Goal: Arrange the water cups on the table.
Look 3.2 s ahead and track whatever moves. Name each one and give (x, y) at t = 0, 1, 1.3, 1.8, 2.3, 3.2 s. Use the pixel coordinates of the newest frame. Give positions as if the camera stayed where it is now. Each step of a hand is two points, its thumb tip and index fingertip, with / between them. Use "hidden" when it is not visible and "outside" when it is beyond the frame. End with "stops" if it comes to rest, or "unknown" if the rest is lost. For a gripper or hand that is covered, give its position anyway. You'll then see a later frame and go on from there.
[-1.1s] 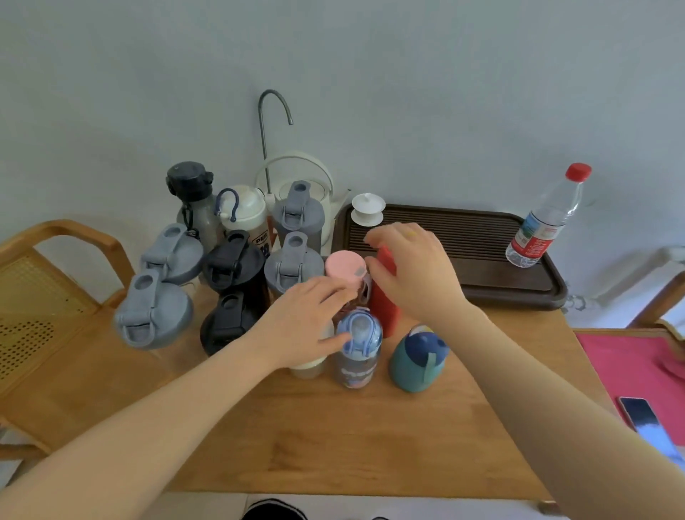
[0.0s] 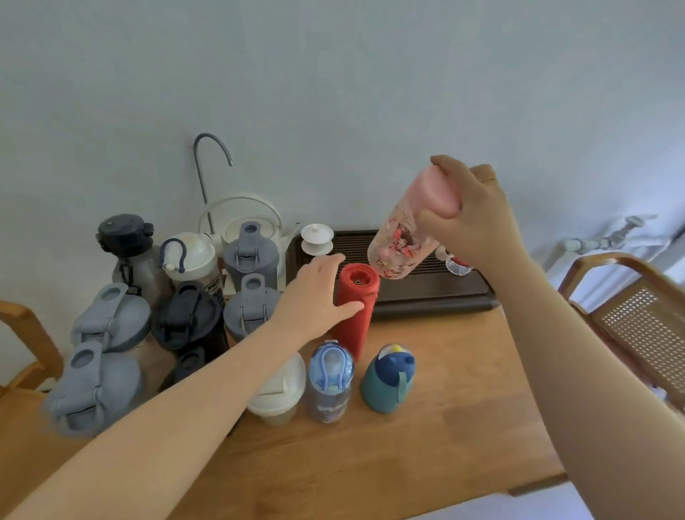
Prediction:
pink-lidded patterned bottle: (414, 223) (344, 318) stops
red thermos: (356, 309) (308, 312) (312, 316) (303, 297) stops
teal bottle with navy lid: (387, 378) (387, 378) (387, 378) (382, 379) (365, 379) (336, 405)
left hand: (363, 302)/(345, 250) (321, 298)/(317, 258) (328, 302)/(324, 269) (346, 385)/(337, 327) (334, 385)/(328, 323) (120, 417)/(104, 349)
right hand: (419, 209)/(429, 155) (340, 320)/(343, 280) (344, 329)/(358, 273) (382, 387)/(375, 338) (358, 385)/(366, 334) (148, 413)/(181, 358)

